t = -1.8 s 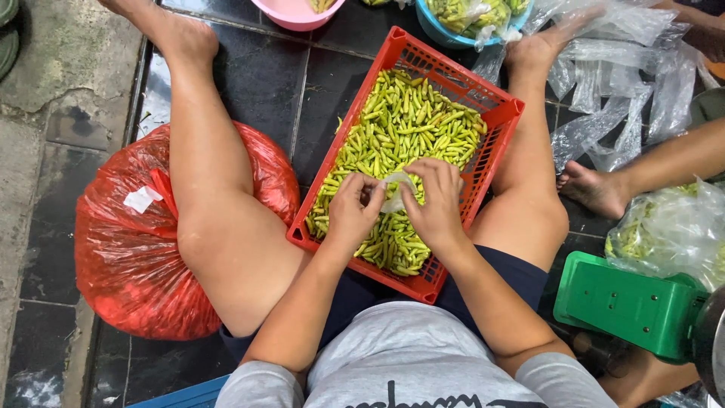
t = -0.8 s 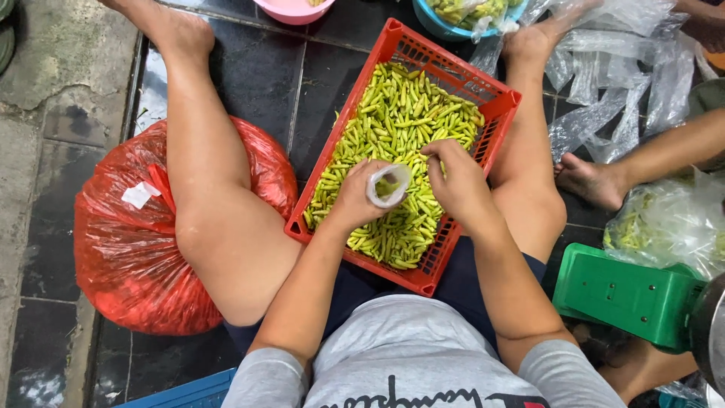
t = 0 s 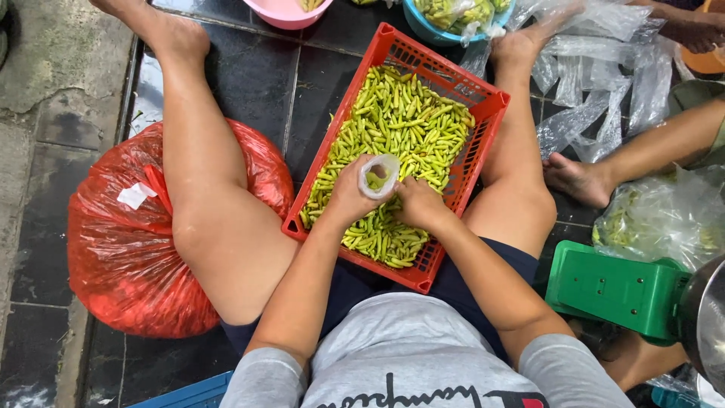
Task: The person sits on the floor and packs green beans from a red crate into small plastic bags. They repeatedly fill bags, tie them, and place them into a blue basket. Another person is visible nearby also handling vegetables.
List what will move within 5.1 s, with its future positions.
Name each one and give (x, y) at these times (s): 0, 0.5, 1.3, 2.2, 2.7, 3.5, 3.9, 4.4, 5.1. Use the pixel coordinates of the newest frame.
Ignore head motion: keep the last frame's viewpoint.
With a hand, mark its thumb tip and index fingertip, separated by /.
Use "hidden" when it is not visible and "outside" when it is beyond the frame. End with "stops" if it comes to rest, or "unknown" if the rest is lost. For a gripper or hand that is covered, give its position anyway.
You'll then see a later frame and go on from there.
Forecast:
left hand: (397, 193)/(381, 169) (394, 192)/(378, 169) (398, 197)/(381, 164) (399, 191)/(379, 164) (396, 198)/(383, 166) (398, 195)/(381, 161) (382, 181)/(375, 166) (366, 177)/(362, 171) (359, 172)/(354, 159)
right hand: (394, 216)/(397, 193) (421, 189)/(416, 177) (410, 172)/(404, 164) (399, 216)/(396, 195) (387, 197)/(378, 172) (393, 178)/(387, 152) (398, 171)/(399, 161) (396, 173)/(394, 165) (394, 183)/(395, 165)

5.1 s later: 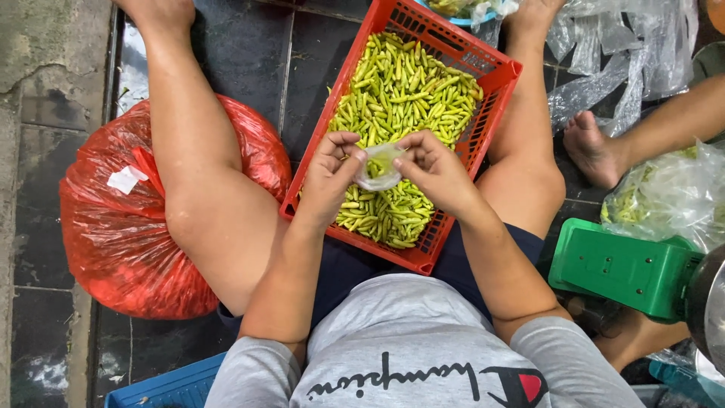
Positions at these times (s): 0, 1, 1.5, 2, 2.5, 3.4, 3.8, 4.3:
small clear plastic bag: (379, 168) (409, 162) (425, 170) (445, 145) (437, 168) (411, 202) (391, 176) (391, 187)
left hand: (361, 153)/(356, 138) (402, 204)/(396, 162) (392, 210)/(386, 181) (409, 208)/(394, 174) (375, 143)/(412, 156) (391, 224)/(406, 190) (386, 181)/(371, 146) (379, 169)/(358, 125)
right hand: (399, 163)/(400, 144) (412, 173)/(420, 111) (456, 158)/(454, 126) (409, 176)/(430, 109) (384, 146)/(380, 157) (385, 176)/(380, 178) (384, 168)/(382, 170) (395, 179)/(383, 172)

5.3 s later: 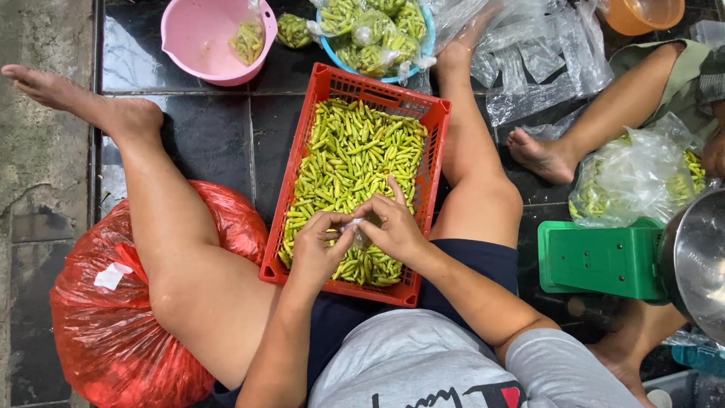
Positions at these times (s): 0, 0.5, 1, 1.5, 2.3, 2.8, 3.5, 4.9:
small clear plastic bag: (357, 232) (358, 229) (362, 236) (363, 243) (391, 159) (391, 6) (416, 32) (416, 32)
bunch of empty clear plastic bags: (519, 34) (519, 34) (519, 34) (519, 34) (519, 34) (519, 34) (519, 34) (547, 101)
left hand: (355, 229)/(351, 217) (351, 222)/(351, 216) (355, 233)/(347, 213) (362, 242)/(359, 227) (299, 204)/(274, 182) (303, 202)/(275, 183) (313, 198)/(272, 175) (312, 197)/(278, 176)
right hand: (358, 221)/(358, 217) (357, 221)/(364, 213) (365, 249)/(347, 214) (359, 247)/(352, 226) (390, 167)/(381, 166) (399, 36)/outside (485, 50)/(475, 4) (501, 134)/(499, 141)

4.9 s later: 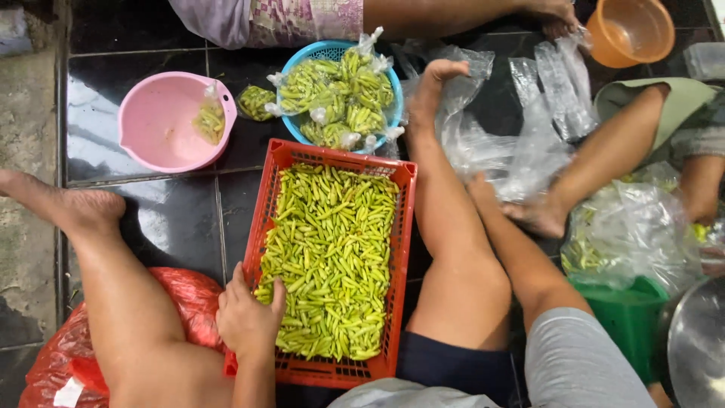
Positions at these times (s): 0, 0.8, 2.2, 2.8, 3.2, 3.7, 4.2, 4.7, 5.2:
small clear plastic bag: hidden hidden hidden (525, 235) (510, 254) (518, 289) (427, 281) (401, 264) (336, 253)
bunch of empty clear plastic bags: (504, 153) (500, 246) (495, 296) (472, 352) stops
left hand: (277, 281)/(238, 265) (272, 285)/(235, 269) (276, 289)/(239, 272) (281, 289)/(242, 272) (280, 291)/(241, 275) (285, 299)/(270, 286) (354, 364)/(342, 321) (325, 353)/(327, 333) (335, 306)/(324, 318)
right hand: (473, 170)/(473, 175) (487, 300)/(508, 286) (499, 255)/(511, 249) (508, 275)/(513, 257) (501, 289)/(504, 275) (552, 264)/(556, 270) (487, 230)/(487, 224) (465, 190)/(470, 199) (330, 329)/(336, 302)

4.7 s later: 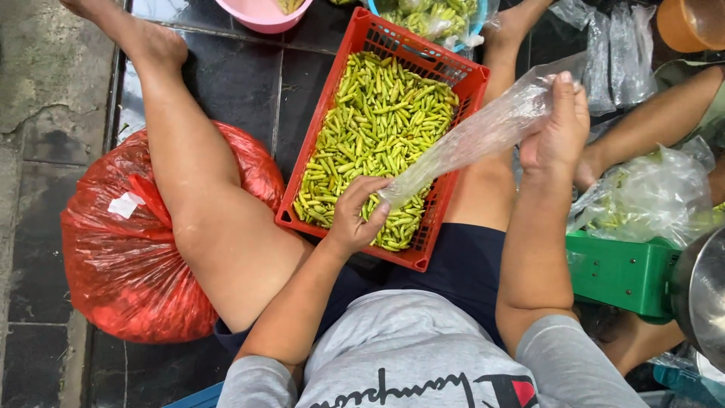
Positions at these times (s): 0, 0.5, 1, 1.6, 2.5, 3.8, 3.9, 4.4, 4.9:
small clear plastic bag: (481, 134) (402, 130) (397, 165) (392, 180) (385, 176) (390, 187) (384, 184) (377, 198) (351, 161)
left hand: (388, 201)/(393, 185) (383, 187)/(370, 195) (393, 192)/(386, 192) (374, 188)/(375, 180) (380, 190)/(386, 175) (388, 184)/(385, 183) (387, 185)/(386, 183) (395, 214)/(394, 171) (379, 173)/(346, 134)
right hand: (562, 77)/(563, 88) (381, 198)/(391, 177) (410, 176)/(409, 176) (387, 199)/(395, 188) (398, 188)/(401, 180) (395, 192)/(398, 184) (392, 193)/(390, 191) (381, 207)/(376, 198) (366, 183)/(367, 154)

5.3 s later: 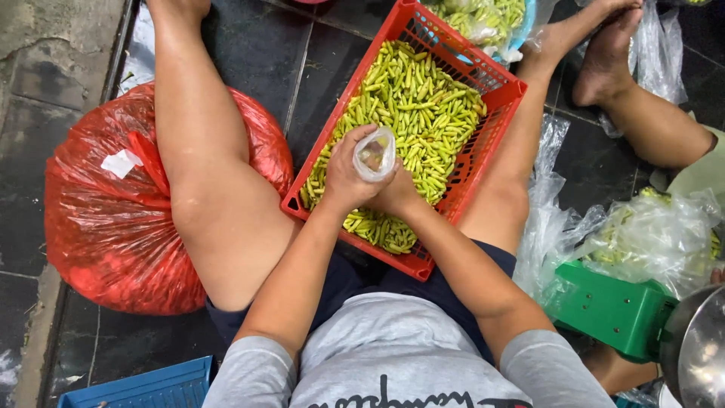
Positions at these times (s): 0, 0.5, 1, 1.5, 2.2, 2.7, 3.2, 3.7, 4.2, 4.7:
small clear plastic bag: (375, 155) (376, 164) (386, 166) (383, 168) (382, 168) (380, 174) (391, 171) stops
left hand: (397, 173)/(374, 126) (399, 181)/(380, 135) (400, 184)/(388, 140) (404, 183)/(389, 139) (401, 188)/(382, 133) (401, 191)/(387, 137) (402, 195)/(394, 132) (396, 174)/(385, 151) (390, 167)/(375, 153) (377, 164)/(371, 153)
right hand: (343, 193)/(359, 154) (390, 184)/(393, 158) (418, 187)/(405, 157) (406, 188)/(394, 155) (394, 185)/(378, 162) (389, 164)/(375, 154) (405, 161)/(408, 147) (414, 156)/(412, 144) (399, 166)/(411, 147) (406, 168)/(416, 145)

